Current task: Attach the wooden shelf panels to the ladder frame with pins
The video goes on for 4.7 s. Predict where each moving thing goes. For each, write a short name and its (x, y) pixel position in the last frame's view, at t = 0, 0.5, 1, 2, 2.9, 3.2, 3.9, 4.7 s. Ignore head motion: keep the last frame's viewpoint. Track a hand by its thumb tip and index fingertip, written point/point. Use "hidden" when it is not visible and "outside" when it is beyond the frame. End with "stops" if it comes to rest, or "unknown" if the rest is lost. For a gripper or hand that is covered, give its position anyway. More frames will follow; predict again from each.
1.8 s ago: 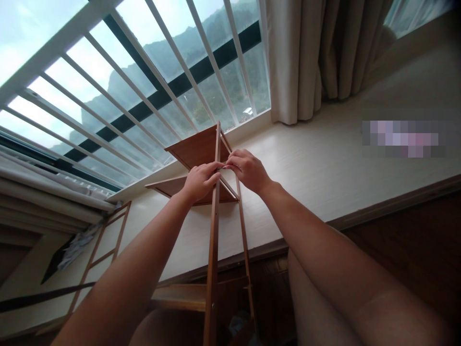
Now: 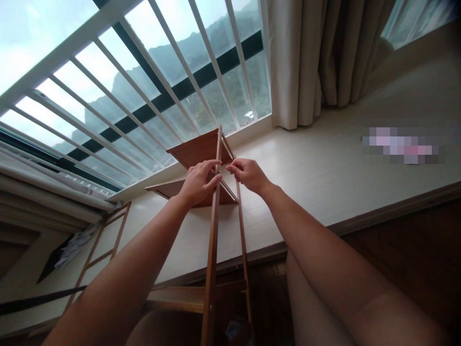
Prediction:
left hand: (220, 175)/(221, 165) (183, 190)/(192, 184) outside (151, 324)/(153, 329) unknown
right hand: (226, 167)/(233, 175) (226, 168)/(232, 178) (228, 169)/(237, 183) (230, 170)/(236, 181) (228, 170)/(235, 184) stops

